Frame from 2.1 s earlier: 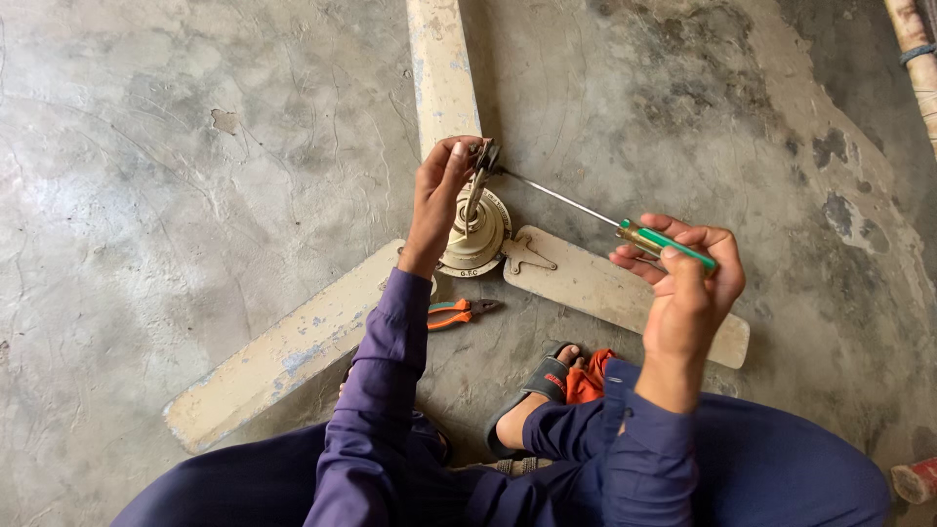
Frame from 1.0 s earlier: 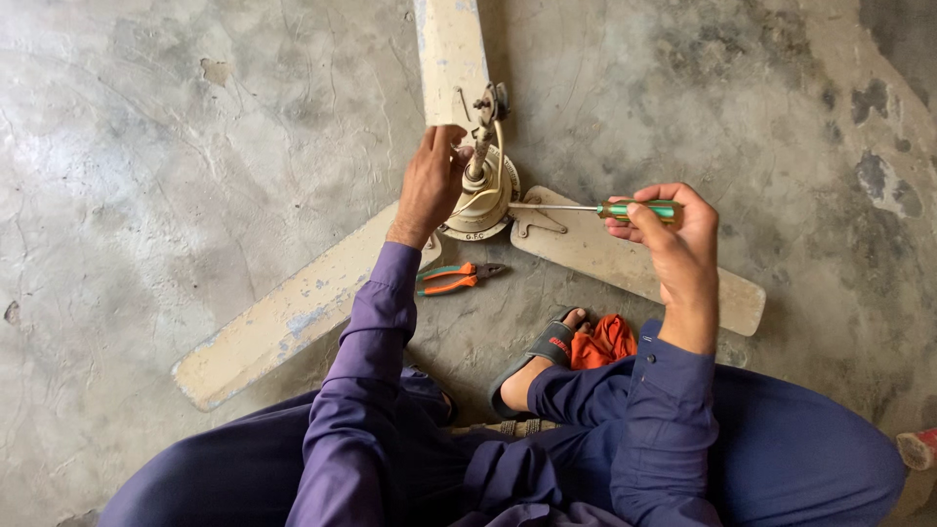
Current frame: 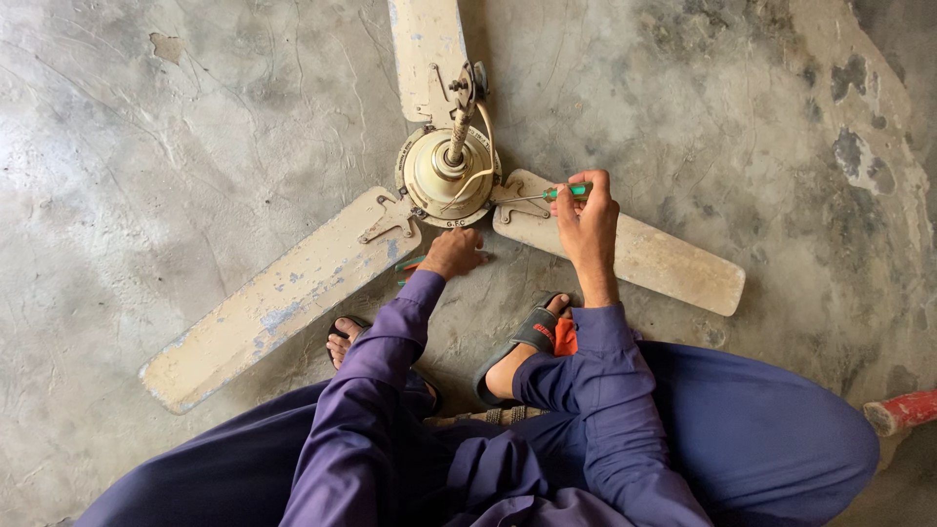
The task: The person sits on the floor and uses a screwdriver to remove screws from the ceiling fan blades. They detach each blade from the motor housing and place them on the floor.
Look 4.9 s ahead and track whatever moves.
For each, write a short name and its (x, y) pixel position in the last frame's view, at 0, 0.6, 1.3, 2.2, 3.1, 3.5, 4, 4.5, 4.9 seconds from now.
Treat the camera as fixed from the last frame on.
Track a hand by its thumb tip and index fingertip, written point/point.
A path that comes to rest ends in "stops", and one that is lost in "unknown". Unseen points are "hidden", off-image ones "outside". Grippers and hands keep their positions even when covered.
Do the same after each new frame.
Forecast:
green-handled screwdriver: (548, 195) (545, 192) (508, 176) (488, 197) (492, 198) (507, 184) (491, 184) stops
left hand: (487, 260)/(477, 244) (473, 254)/(465, 235) (460, 232)/(412, 185) (480, 222)/(397, 191) (480, 222)/(399, 184) (484, 233)/(452, 223) (494, 202)/(494, 201) stops
right hand: (562, 185)/(571, 180) (559, 182)/(569, 179) (498, 180)/(511, 170) (509, 161)/(506, 194) (499, 175)/(521, 203) (490, 186)/(523, 204) (501, 197)/(505, 195) (499, 192)/(496, 182) (505, 182)/(485, 169)

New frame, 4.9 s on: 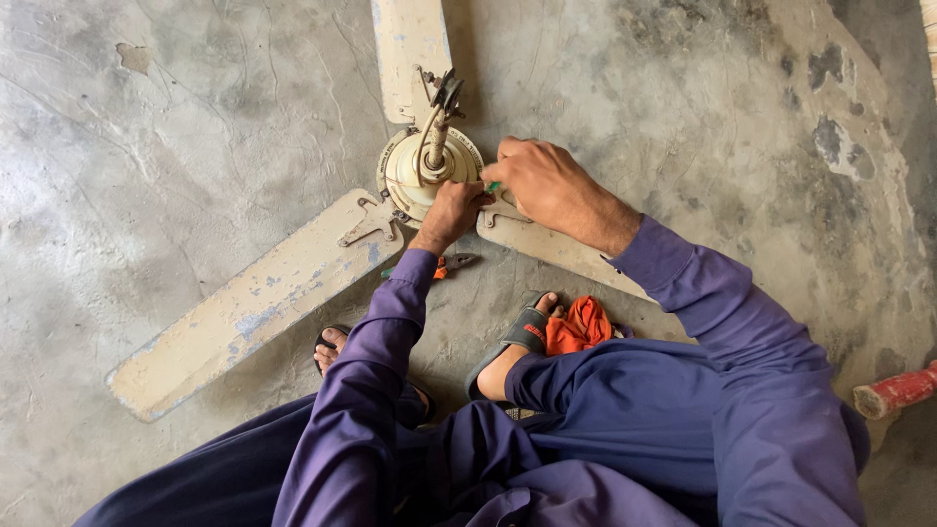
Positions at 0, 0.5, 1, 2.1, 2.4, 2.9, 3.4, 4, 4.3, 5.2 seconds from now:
green-handled screwdriver: (492, 186) (496, 172) (498, 175) (495, 176) (492, 180) (492, 182) (507, 155) stops
left hand: (490, 199)/(489, 192) (490, 199)/(485, 195) (492, 197)/(488, 193) (495, 198)/(491, 187) (492, 193)/(494, 185) (491, 198)/(493, 188) (498, 174)/(498, 168) stops
right hand: (503, 180)/(483, 168) (497, 188)/(519, 175) (503, 183)/(487, 172) (489, 198)/(499, 153) (516, 183)/(503, 181) (513, 183)/(503, 185) (508, 159)/(509, 138) (511, 152)/(507, 144) (513, 153)/(507, 146) (498, 143)/(514, 129)

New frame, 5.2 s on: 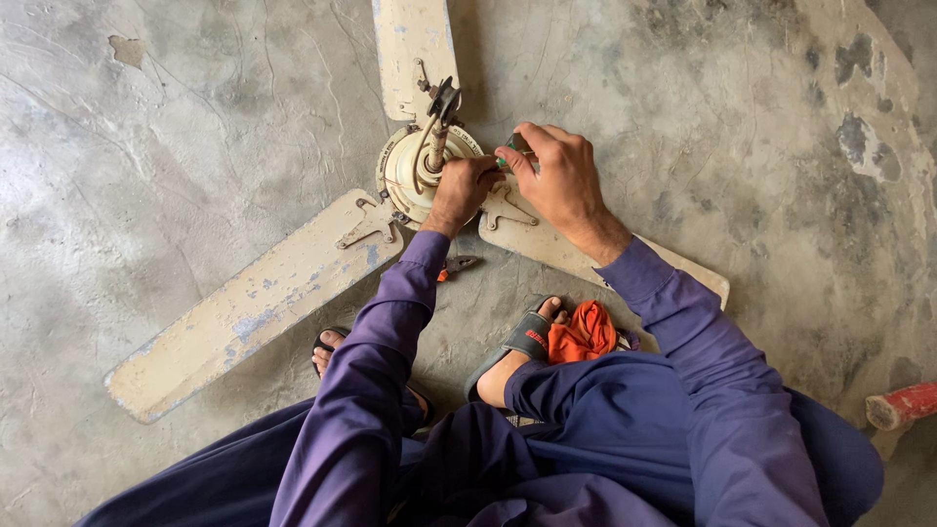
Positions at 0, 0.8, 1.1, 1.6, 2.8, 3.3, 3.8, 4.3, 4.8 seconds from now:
green-handled screwdriver: (505, 158) (506, 160) (509, 158) (514, 158) (502, 178) (498, 176) (497, 186) (508, 181) (506, 171)
left hand: (501, 172)/(499, 167) (501, 176)/(501, 168) (498, 178)/(499, 171) (501, 174)/(502, 175) (464, 207)/(418, 161) (462, 208)/(416, 160) (464, 210)/(420, 162) (463, 209)/(411, 164) (463, 211)/(409, 165)
right hand: (499, 150)/(517, 135) (501, 148)/(518, 142) (506, 146)/(522, 138) (512, 146)/(526, 140) (529, 134)/(517, 169) (511, 144)/(522, 181) (515, 159)/(528, 192) (535, 136)/(528, 175) (525, 136)/(509, 158)

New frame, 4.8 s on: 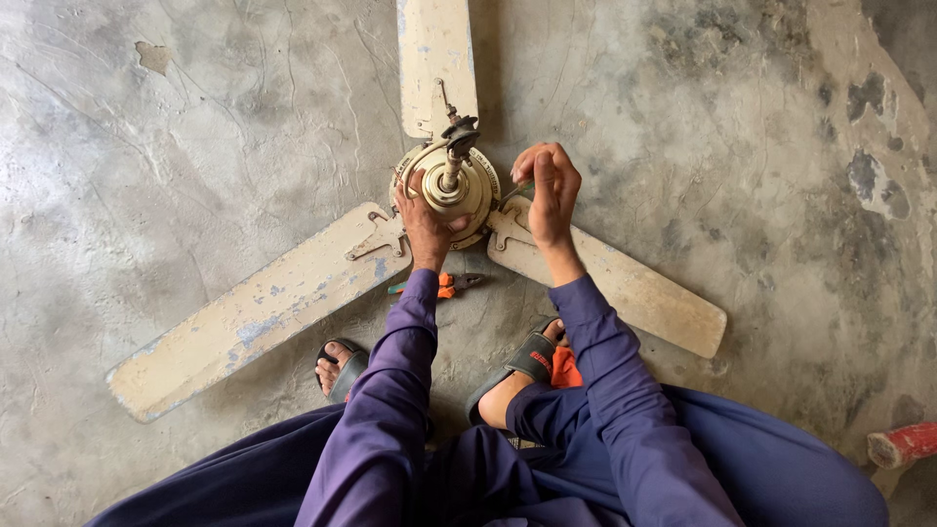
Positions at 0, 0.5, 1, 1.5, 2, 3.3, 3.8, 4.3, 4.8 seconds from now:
green-handled screwdriver: (523, 187) (506, 210) (530, 198) (530, 191) (523, 186) (515, 194) (533, 184) (520, 191) (511, 195)
left hand: (472, 220)/(422, 171) (473, 225)/(427, 172) (475, 225)/(423, 174) (454, 247)/(400, 186) (459, 246)/(398, 193) stops
right hand: (545, 155)/(526, 174) (511, 174)/(521, 207) (560, 159)/(550, 189) (555, 167)/(531, 167) (545, 153)/(534, 175) (528, 162)/(525, 185) (570, 136)/(555, 165) (544, 149)/(535, 179) (521, 166)/(533, 193)

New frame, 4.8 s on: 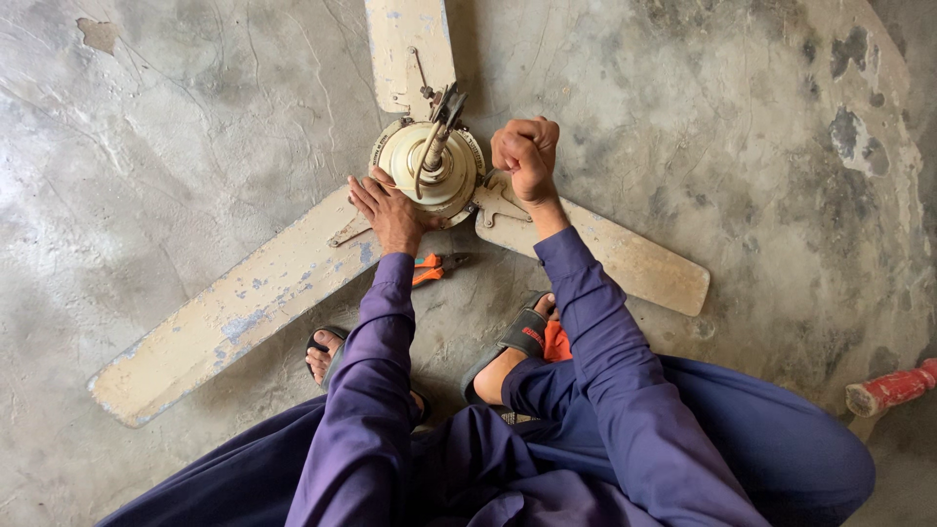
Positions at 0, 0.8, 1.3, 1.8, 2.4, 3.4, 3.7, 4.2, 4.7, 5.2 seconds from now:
green-handled screwdriver: (498, 167) (501, 160) (513, 158) (500, 166) (506, 163) (514, 153) (501, 163) (504, 162) (501, 150) (506, 151)
right hand: (507, 135)/(520, 164) (521, 121)/(515, 154) (536, 114)/(528, 146) (522, 130)/(528, 160) (529, 123)/(529, 151) (527, 118)/(526, 132) (518, 119)/(521, 155) (529, 115)/(519, 151) (521, 133)/(500, 140) (505, 134)/(522, 126)

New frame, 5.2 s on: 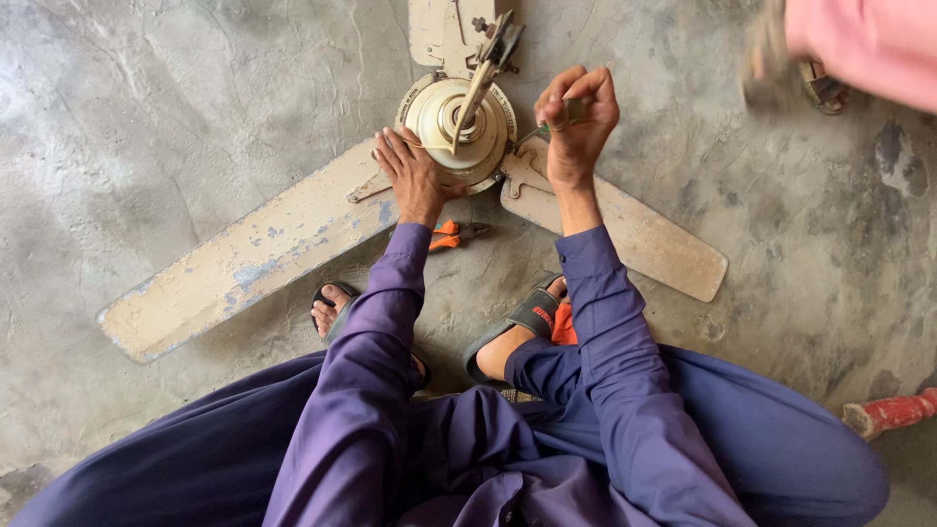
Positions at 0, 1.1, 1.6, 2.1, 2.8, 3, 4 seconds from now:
green-handled screwdriver: (548, 124) (553, 117) (542, 108) (552, 108) (536, 105) (540, 99) (538, 107)
cream fan blade: (616, 221) (616, 221) (616, 221) (619, 225) (629, 234) (629, 235) (632, 226)
left hand: (469, 194)/(400, 128) (536, 150)/(537, 99) (542, 119)/(536, 113) (550, 122)/(543, 111) (541, 130)/(524, 119) (541, 114)/(535, 105) (540, 126)/(538, 123)
right hand: (553, 105)/(568, 100) (583, 93)/(564, 92) (530, 171)/(569, 93) (535, 233)/(561, 149) (540, 236)/(565, 152) stops

